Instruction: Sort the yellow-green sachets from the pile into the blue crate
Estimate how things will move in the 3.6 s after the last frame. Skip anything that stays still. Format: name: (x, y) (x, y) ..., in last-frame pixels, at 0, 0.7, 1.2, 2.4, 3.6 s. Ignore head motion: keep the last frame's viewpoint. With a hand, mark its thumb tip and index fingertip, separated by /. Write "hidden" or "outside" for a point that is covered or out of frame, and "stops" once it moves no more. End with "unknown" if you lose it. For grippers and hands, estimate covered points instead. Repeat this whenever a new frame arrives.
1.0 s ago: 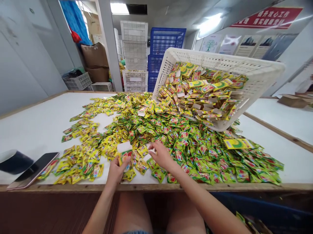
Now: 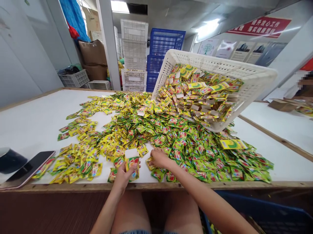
small yellow-green carton: (132, 162) (139, 162) (147, 168) (144, 167) (146, 171)
bunch of yellow-green sachets: (151, 162) (149, 149) (147, 152) hidden hidden
left hand: (138, 163)/(137, 160) (142, 162)/(142, 156) (151, 168)/(150, 160) (146, 165)/(141, 157) (145, 163)/(146, 161)
right hand: (149, 165)/(150, 157) (150, 151)/(150, 147) (152, 151)/(148, 147) (149, 164)/(148, 159) (149, 163)/(148, 163)

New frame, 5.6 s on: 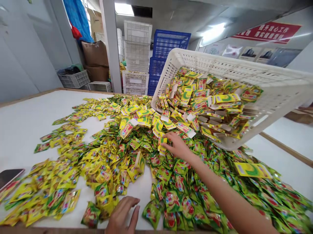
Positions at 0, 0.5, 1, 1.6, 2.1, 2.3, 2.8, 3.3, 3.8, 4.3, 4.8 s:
small yellow-green carton: (162, 144) (131, 172) (109, 208) (114, 211) (113, 215) (104, 223) (106, 212) (107, 214) (119, 227) outside (95, 231)
bunch of yellow-green sachets: hidden hidden hidden hidden hidden hidden (139, 199) (133, 192) (140, 197) (133, 184) (132, 171)
left hand: (138, 209)/(140, 203) (129, 213)/(131, 204) (115, 209)/(115, 199) (121, 211)/(121, 196) (122, 217)/(121, 201) (112, 215)/(111, 202) (110, 209)/(109, 196) (110, 211)/(110, 194) (126, 222)/(130, 202) outside/(73, 213) (104, 223)/(109, 205)
right hand: (162, 144)/(162, 139) (134, 185)/(133, 170) unknown

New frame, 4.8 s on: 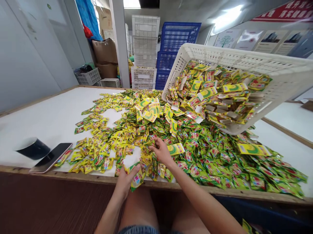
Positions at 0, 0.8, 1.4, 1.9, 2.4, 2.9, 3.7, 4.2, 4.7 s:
small yellow-green carton: (134, 170) (145, 167) (152, 165) (152, 165) (151, 168) (151, 167) hidden hidden hidden
small yellow-green carton: (175, 150) (175, 150) (175, 150) (175, 150) (175, 150) (175, 150) (175, 150) (154, 153) (131, 162)
bunch of yellow-green sachets: (153, 142) (152, 154) hidden hidden hidden hidden hidden hidden hidden
right hand: (151, 147)/(151, 142) (155, 157)/(150, 153) (153, 161)/(153, 162) (157, 163)/(158, 158) (155, 162)/(152, 159) (154, 159)/(152, 160) (193, 159)/(188, 150) (163, 149)/(160, 148) (153, 165)/(154, 163)

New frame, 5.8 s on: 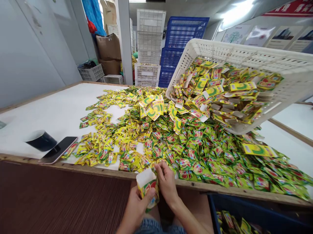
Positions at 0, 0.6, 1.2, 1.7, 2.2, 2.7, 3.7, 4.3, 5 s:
small yellow-green carton: (148, 188) (131, 181) (136, 170) (155, 162) stops
bunch of yellow-green sachets: hidden (142, 158) (148, 149) (155, 142) (156, 149) (155, 152) stops
left hand: (153, 190)/(153, 181) (137, 174)/(139, 168) (142, 166)/(142, 162) (161, 159)/(160, 154) (163, 161)/(162, 158) (162, 161)/(161, 157) (162, 162)/(160, 159) (161, 160)/(161, 158) (159, 159)/(159, 157)
right hand: (155, 165)/(156, 172) (145, 159)/(143, 156) (151, 158)/(146, 154) (160, 144)/(157, 141) (159, 152)/(159, 150) (157, 154)/(158, 151) (157, 159)/(160, 156) (159, 155)/(158, 153) (156, 153)/(157, 150)

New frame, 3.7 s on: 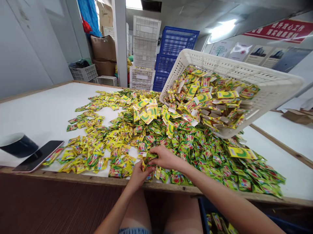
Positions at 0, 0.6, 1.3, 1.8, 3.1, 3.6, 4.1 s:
left hand: (154, 167)/(153, 164) (154, 165)/(153, 163) (152, 164)/(152, 162) (153, 165)/(152, 158) stops
right hand: (150, 164)/(153, 161) (152, 160)/(151, 158) (149, 158)/(150, 155) (153, 158)/(153, 158) (156, 161)/(155, 156) (157, 166)/(154, 165) (156, 170)/(149, 166)

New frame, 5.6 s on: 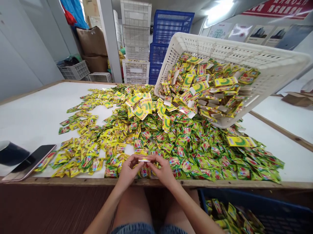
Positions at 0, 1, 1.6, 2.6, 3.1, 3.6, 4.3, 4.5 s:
right hand: (149, 163)/(147, 161) (149, 159)/(149, 161) (150, 161)/(148, 162) (152, 164)/(150, 165) (146, 164)/(145, 163) (142, 163)/(141, 161) (142, 163)/(137, 161) (141, 163)/(137, 161)

